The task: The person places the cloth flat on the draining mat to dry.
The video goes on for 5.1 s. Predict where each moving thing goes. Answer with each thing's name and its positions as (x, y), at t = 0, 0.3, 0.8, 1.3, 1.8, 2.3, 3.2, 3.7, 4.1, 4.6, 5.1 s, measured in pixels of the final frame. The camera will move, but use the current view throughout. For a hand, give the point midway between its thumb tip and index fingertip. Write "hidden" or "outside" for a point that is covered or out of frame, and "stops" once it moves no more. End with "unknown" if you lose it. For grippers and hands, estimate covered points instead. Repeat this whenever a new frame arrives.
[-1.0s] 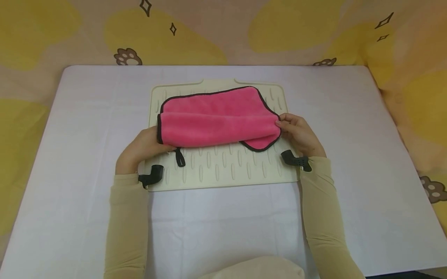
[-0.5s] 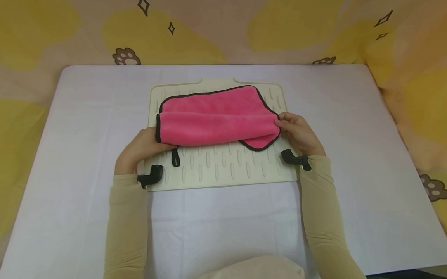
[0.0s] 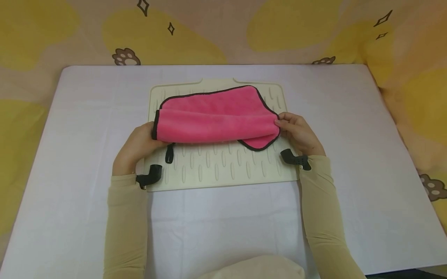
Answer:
pink cloth with black trim: (217, 117) (217, 117) (218, 118) (218, 118) (217, 121) (216, 123) (219, 127) (219, 129) stops
left hand: (165, 137) (162, 138) (166, 138) (171, 139) (174, 148) (173, 149) (169, 158) (171, 159) (170, 164) (163, 125) (164, 117)
right hand: (272, 122) (273, 122) (273, 122) (273, 122) (271, 131) (266, 141) (279, 138) (274, 149) (279, 154) (271, 126) (263, 110)

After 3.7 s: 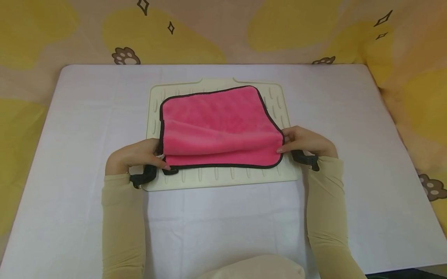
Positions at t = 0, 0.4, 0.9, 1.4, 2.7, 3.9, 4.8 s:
left hand: (171, 159) (171, 163) (163, 125) (164, 116) (159, 151) (156, 174) (160, 175)
right hand: (274, 149) (279, 154) (271, 126) (263, 110) (272, 134) (282, 159) (278, 156)

